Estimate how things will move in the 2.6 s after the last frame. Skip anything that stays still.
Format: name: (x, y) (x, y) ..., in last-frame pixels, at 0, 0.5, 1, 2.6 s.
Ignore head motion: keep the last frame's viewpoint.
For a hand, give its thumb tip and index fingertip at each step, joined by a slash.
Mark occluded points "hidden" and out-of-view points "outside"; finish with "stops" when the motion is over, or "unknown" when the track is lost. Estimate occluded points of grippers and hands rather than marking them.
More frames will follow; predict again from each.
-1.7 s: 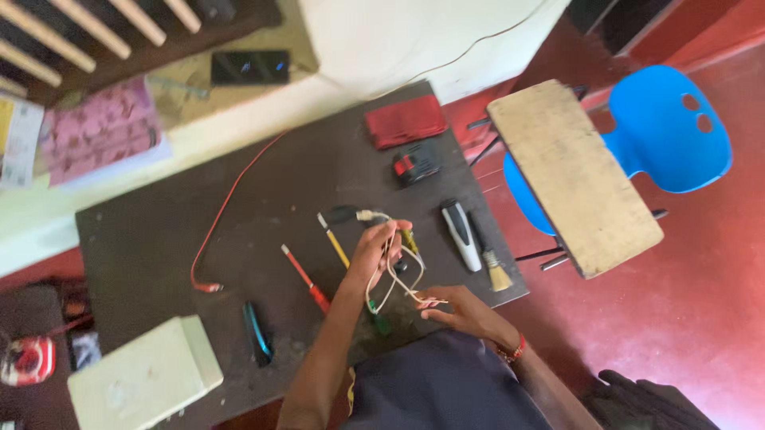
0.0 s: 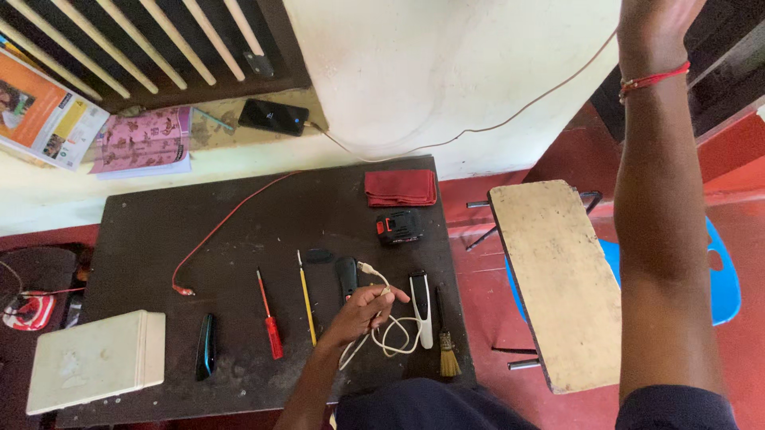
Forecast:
white USB cable: (392, 328) (354, 323) (280, 354) (448, 278)
thin beige phone charging cable: hidden (405, 180) hidden (334, 197)
left hand: (391, 294)/(405, 303) (349, 292)/(366, 295) (260, 325)/(283, 323) (359, 257)/(374, 259)

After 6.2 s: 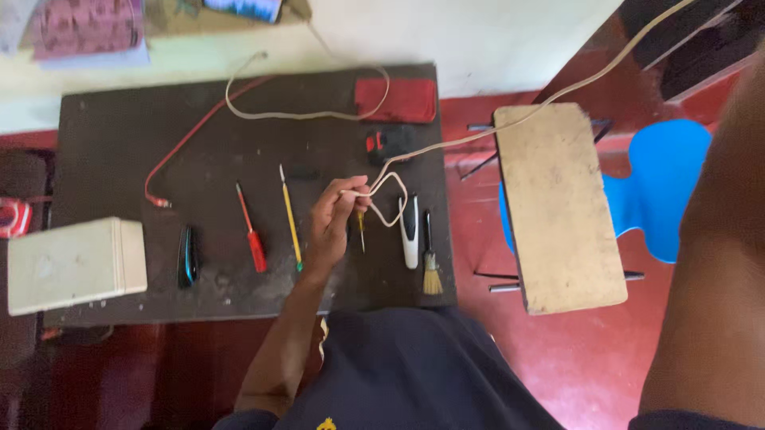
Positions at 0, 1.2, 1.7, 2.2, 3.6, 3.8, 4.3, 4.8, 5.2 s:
white USB cable: (460, 141) (428, 201) (400, 252) (385, 233) (458, 152) (442, 149) (456, 162) (458, 183) (457, 180)
black trimmer with teal stripe: (188, 256) (188, 256) (188, 256) (194, 237) (321, 211) (329, 216) (352, 234) (372, 240) (382, 237)
left hand: (348, 194)/(364, 182) (394, 235)/(405, 244) (281, 182)/(275, 171) (220, 248)/(196, 230) (332, 205)/(360, 201) (354, 237)/(369, 223) (371, 268)/(372, 245) (388, 277)/(391, 251) (397, 274)/(400, 248)
right hand: (671, 47)/(725, 0) (330, 296)/(324, 284) (312, 293)/(312, 282) (320, 276)/(320, 266) (393, 238)/(391, 224) (396, 241)/(401, 227) (397, 262)/(406, 248) (415, 283)/(423, 268) (424, 282)/(430, 267)

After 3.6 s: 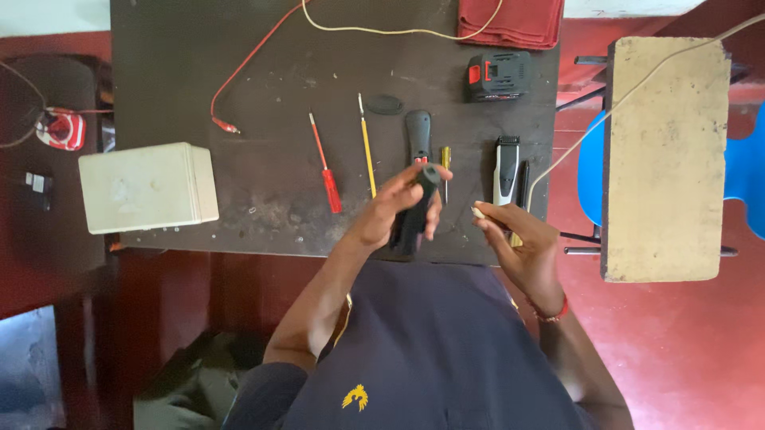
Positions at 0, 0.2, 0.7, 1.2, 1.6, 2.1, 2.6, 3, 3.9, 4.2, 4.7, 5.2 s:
white USB cable: (598, 122) (579, 120) (603, 152) (590, 171) (588, 165) (580, 152) (591, 160) (578, 156) (553, 143) (567, 146) (573, 153) (622, 165)
black trimmer with teal stripe: (414, 213) (423, 220) (454, 249) (482, 264) (497, 263) (511, 257) (501, 255) (494, 251) (510, 248) (512, 247) (510, 243) (503, 250)
left hand: (418, 186)/(448, 175) (442, 230)/(458, 207) (461, 274)/(463, 243) (482, 290)/(487, 256) (495, 290)/(500, 255) (503, 280)/(509, 244) (490, 280)/(503, 240) (485, 275)/(496, 237) (512, 280)/(513, 242) (517, 281)/(522, 242) (509, 276)/(513, 238) (498, 278)/(505, 240)
right hand: (482, 222)/(481, 205) (490, 233)/(498, 217) (492, 268)/(509, 259) (507, 288)/(520, 274) (518, 287)/(529, 272) (532, 275)/(522, 276) (530, 271)/(527, 279) (524, 267)/(518, 273) (555, 270)/(540, 268) (544, 265)/(547, 252) (534, 275)/(538, 256) (533, 278)/(534, 261)

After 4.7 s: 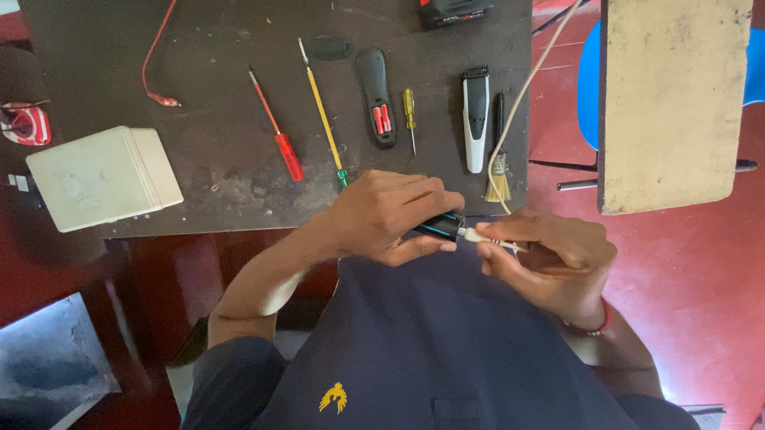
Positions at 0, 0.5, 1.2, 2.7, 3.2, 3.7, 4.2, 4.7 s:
white USB cable: (521, 93) (579, 101) (577, 96) (588, 150) (564, 87) (558, 78) (582, 75) (547, 71)
black trimmer with teal stripe: (428, 223) (428, 228) (436, 226) (427, 182) (429, 177) (423, 182) (437, 177) (429, 174)
left hand: (452, 249)/(454, 206) (446, 251)/(449, 208) (449, 251)/(452, 208) (425, 189)/(433, 168) (425, 189)/(431, 169) (425, 196)/(421, 185) (414, 226)/(422, 164) (401, 217)/(407, 175)
right hand: (486, 242)/(488, 222) (483, 247)/(483, 228) (479, 239)/(483, 227) (492, 171)/(525, 154) (443, 178)/(439, 166) (439, 176)/(435, 168) (461, 164)/(458, 157) (424, 199)/(439, 150)

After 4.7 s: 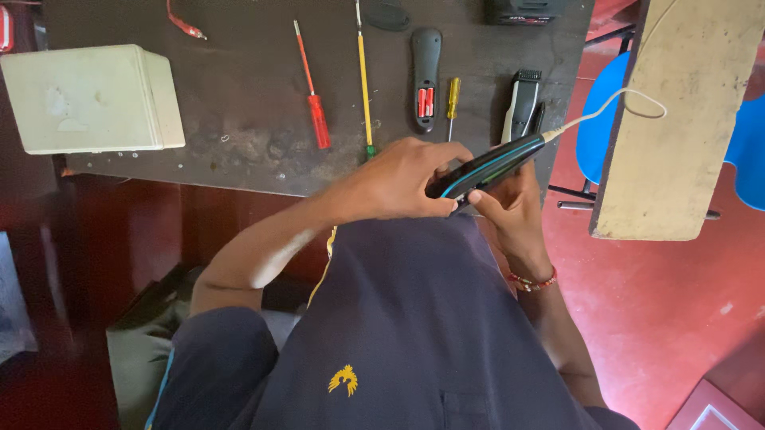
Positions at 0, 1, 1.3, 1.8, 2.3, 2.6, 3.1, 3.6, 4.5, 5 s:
white USB cable: (639, 96) (657, 136) (642, 118) (621, 113) (614, 107) (636, 116) (637, 126) (631, 129) (607, 112) (576, 103)
black trimmer with teal stripe: (485, 168) (495, 185) (491, 183) (491, 183) (490, 182) (493, 186) (491, 187) (491, 187) (477, 180) (469, 183)
left hand: (452, 205)/(466, 164) (447, 217)/(474, 177) (450, 215)/(474, 169) (446, 220)/(477, 164) (455, 215)/(477, 174) (459, 221)/(483, 166) (443, 218)/(467, 179) (452, 218)/(473, 167) (426, 225)/(439, 180) (446, 225)/(444, 178)
right hand: (468, 193)/(493, 148) (471, 209)/(501, 169) (469, 208)/(495, 168) (469, 210)/(490, 165) (477, 203)/(488, 170) (471, 212)/(496, 166) (467, 209)/(489, 171) (473, 208)/(490, 170) (485, 187)/(474, 170) (492, 184)/(466, 167)

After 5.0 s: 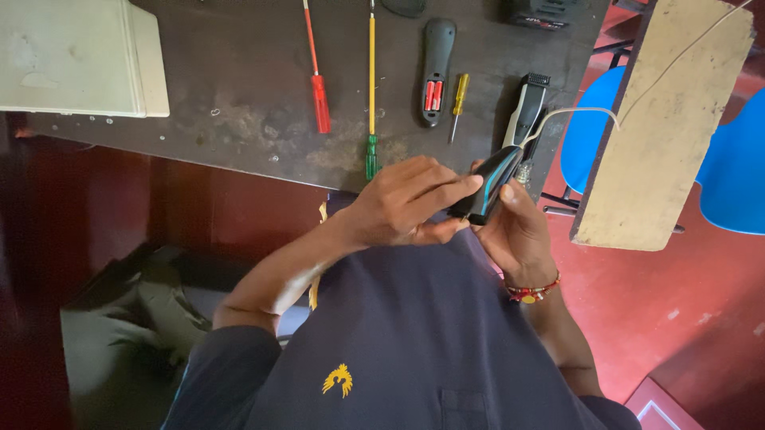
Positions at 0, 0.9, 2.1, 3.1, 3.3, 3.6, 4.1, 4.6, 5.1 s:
white USB cable: (613, 117) (666, 130) (668, 138) (591, 99) (582, 94) (591, 110) (582, 87) (589, 75) (618, 86)
black trimmer with teal stripe: (490, 184) (504, 178) (505, 177) (414, 150) (399, 154) (407, 161) (413, 153) (416, 148) (424, 147)
left hand: (466, 225)/(474, 176) (464, 204)/(458, 200) (458, 200)/(454, 195) (362, 176)/(351, 173) (347, 185)/(338, 173) (340, 186)/(330, 171) (357, 195)/(349, 141) (357, 189)/(352, 137) (348, 173)/(352, 124)
right hand: (508, 187)/(481, 167) (519, 183)/(505, 161) (513, 181)/(498, 173) (421, 164)/(420, 138) (403, 173)/(411, 136) (395, 189)/(416, 139) (399, 181)/(421, 136) (400, 176)/(423, 130) (392, 175)/(432, 134)

